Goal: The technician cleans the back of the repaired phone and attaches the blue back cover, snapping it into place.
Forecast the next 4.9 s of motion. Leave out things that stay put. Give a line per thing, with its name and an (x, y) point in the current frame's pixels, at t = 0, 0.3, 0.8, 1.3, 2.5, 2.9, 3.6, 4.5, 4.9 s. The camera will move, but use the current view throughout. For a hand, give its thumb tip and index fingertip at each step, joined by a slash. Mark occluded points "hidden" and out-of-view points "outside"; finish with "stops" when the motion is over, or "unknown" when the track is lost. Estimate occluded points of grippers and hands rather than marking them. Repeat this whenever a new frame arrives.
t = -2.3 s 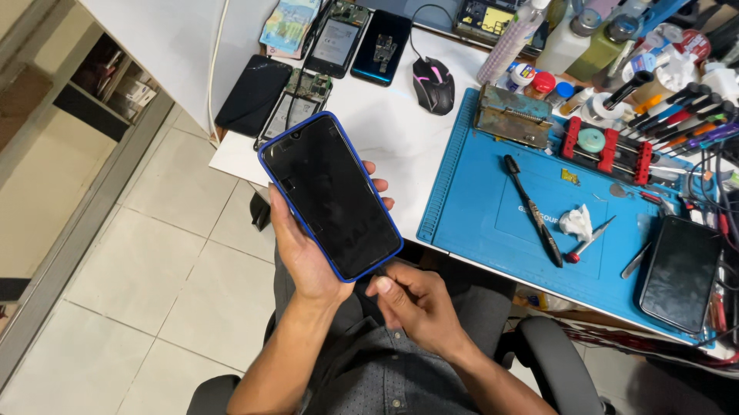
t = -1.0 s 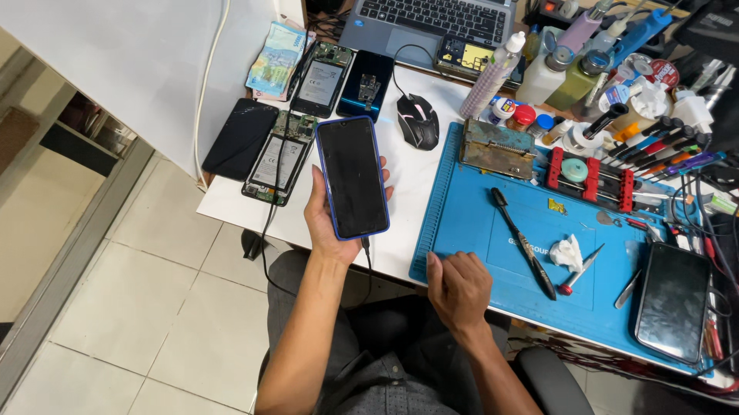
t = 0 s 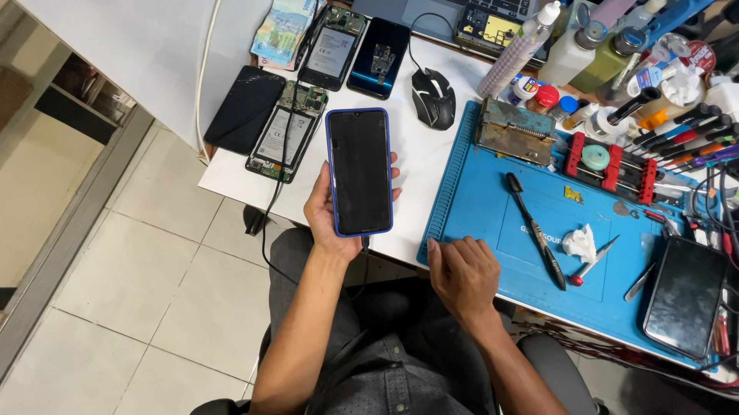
smartphone in blue case: (359, 172) (363, 175) (390, 212) (404, 246) (374, 166) (372, 174) stops
black charging cable: (266, 219) (266, 219) (269, 219) (272, 220) (275, 201) (270, 212) stops
left hand: (326, 169)/(368, 153) (328, 170)/(371, 154) (344, 229)/(371, 206) (362, 249)/(389, 225) (339, 162)/(388, 148) (337, 170)/(384, 154) stops
right hand: (433, 248)/(439, 269) (423, 253)/(426, 239) (313, 268)/(294, 186) (324, 269)/(296, 177) (443, 252)/(434, 256) (439, 249)/(433, 254) (432, 249)/(430, 259) stops

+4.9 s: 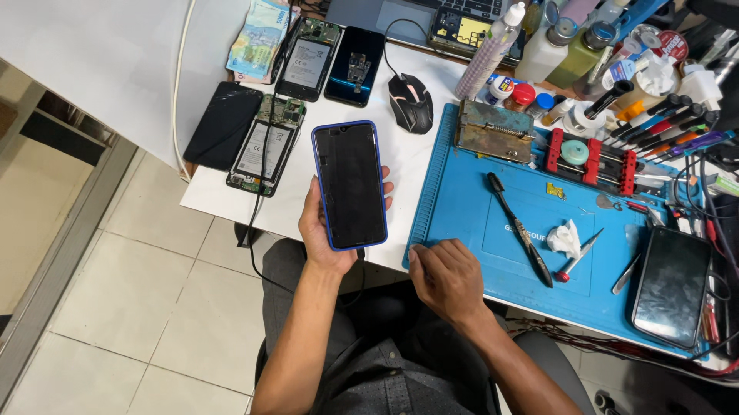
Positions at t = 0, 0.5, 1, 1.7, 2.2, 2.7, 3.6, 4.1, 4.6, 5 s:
smartphone in blue case: (350, 186) (347, 182) (348, 187) (348, 190) (340, 214) (317, 224) (338, 232) stops
black charging cable: (252, 226) (252, 226) (250, 227) (251, 230) (249, 236) (244, 235) stops
left hand: (315, 184)/(361, 165) (311, 182)/(359, 165) (313, 182)/(361, 166) (313, 186)/(356, 168) (292, 221)/(359, 187) (262, 240)/(349, 189) (288, 253)/(365, 204) (292, 255)/(363, 205) (291, 258)/(363, 208) (292, 257)/(357, 208)
right hand: (410, 256)/(411, 262) (410, 256)/(411, 262) (411, 257)/(411, 260) (412, 256)/(412, 260) (398, 273)/(388, 262) (360, 313)/(359, 309) (375, 304)/(385, 287) (372, 299)/(383, 262) (367, 305)/(377, 268) (368, 300)/(378, 265)

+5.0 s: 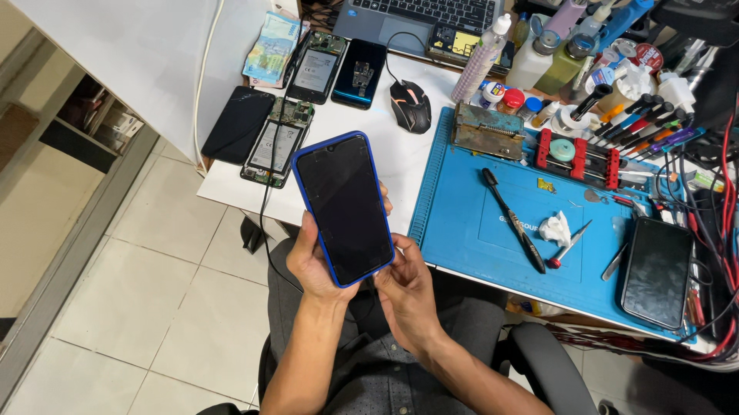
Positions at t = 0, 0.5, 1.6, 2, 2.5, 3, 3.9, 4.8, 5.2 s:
smartphone in blue case: (344, 209) (343, 213) (352, 209) (388, 210) (421, 222) (453, 228) (413, 224) (406, 215) (407, 213)
black charging cable: (261, 219) (261, 219) (271, 218) (282, 215) (313, 222) (330, 222) (444, 333) (360, 220) (345, 220)
black charging cable: hidden hidden hidden hidden hidden hidden hidden (615, 380) outside
left hand: (307, 223)/(365, 186) (306, 226)/(364, 188) (316, 223)/(375, 179) (348, 214)/(412, 183) (384, 196)/(459, 174) (423, 194)/(495, 186) (374, 213)/(433, 179) (367, 194)/(422, 171) (366, 188)/(427, 170)
right hand: (373, 276)/(382, 246) (373, 279)/(384, 245) (393, 289)/(379, 294) (411, 297)/(403, 298) (439, 312)/(432, 321) (456, 321)/(448, 324) (515, 313)/(512, 329) outside outside

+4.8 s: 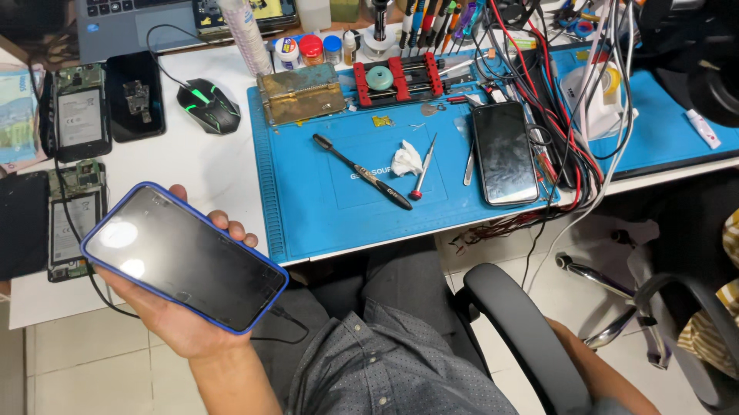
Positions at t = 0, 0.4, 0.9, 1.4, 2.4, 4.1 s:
smartphone in blue case: (185, 258) (190, 253) (202, 260) (178, 267) (212, 241) (180, 85)
black charging cable: (109, 304) (94, 313) (57, 337) (62, 330) (92, 305) (92, 305)
black charging cable: (531, 254) (561, 282) (481, 246) (408, 280) (421, 275) (462, 304)
left hand: (102, 271)/(181, 200) (108, 260)/(189, 196) (125, 271)/(201, 220) (92, 289)/(164, 226) (138, 263)/(188, 200) outside
right hand: (534, 349)/(525, 329) (552, 372)/(554, 383) (456, 301)/(453, 293) (300, 339)/(325, 339) (314, 292)/(318, 275) outside/(451, 413)

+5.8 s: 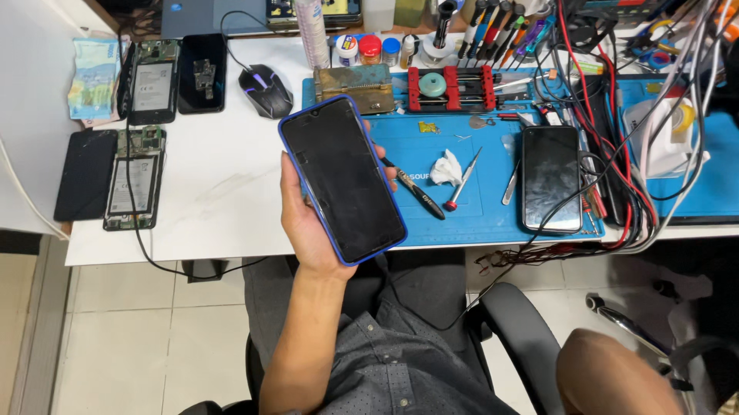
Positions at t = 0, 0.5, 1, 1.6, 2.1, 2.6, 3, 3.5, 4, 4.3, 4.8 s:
smartphone in blue case: (343, 180) (337, 184) (332, 193) (337, 202) (337, 207) (352, 233) (350, 302) (403, 281) (356, 243) (336, 203) (340, 218)
black charging cable: (473, 303) (466, 300) (436, 327) (481, 274) (471, 272) (494, 238) (476, 251) (471, 306) (450, 315) (408, 327) (472, 278)
left hand: (286, 162)/(360, 132) (283, 168)/(358, 137) (276, 177)/(356, 143) (261, 172)/(359, 157) (262, 180)/(358, 146) (286, 287)/(365, 177) (307, 397)/(341, 234) (341, 233)/(380, 220) (291, 205)/(387, 197) (253, 167)/(355, 160) (268, 178)/(364, 185)

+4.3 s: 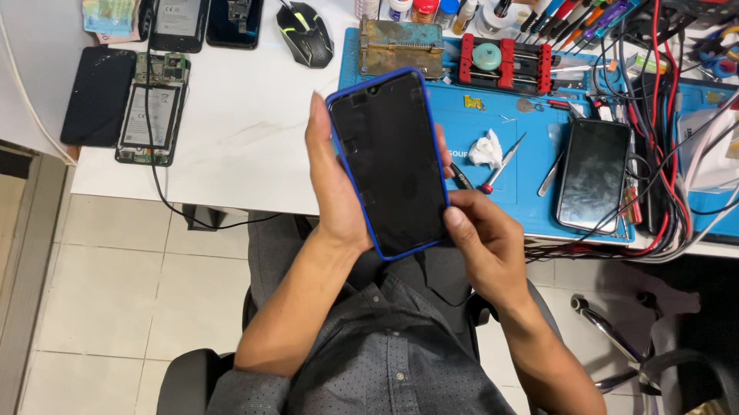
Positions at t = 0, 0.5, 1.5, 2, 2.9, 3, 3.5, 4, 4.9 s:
smartphone in blue case: (389, 164) (386, 181) (432, 154) (411, 163) (391, 172) stops
black charging cable: (462, 303) (533, 263) (591, 258) (577, 264) (556, 257) (556, 258) (551, 259) (540, 257) (529, 258)
left hand: (317, 107)/(431, 117) (325, 123)/(429, 147) (391, 71)/(504, 124) (354, 97)/(465, 130) (332, 116)/(441, 132) (332, 116)/(440, 126) (330, 118)/(431, 125) (333, 117)/(434, 126) (324, 119)/(428, 131)
right hand: (453, 221)/(444, 213) (440, 231)/(429, 221) (472, 224)/(461, 206) (462, 221)/(447, 205) (446, 224)/(432, 209) (446, 224)/(432, 209) (445, 224)/(432, 209) (424, 238)/(429, 214) (427, 239)/(427, 211)

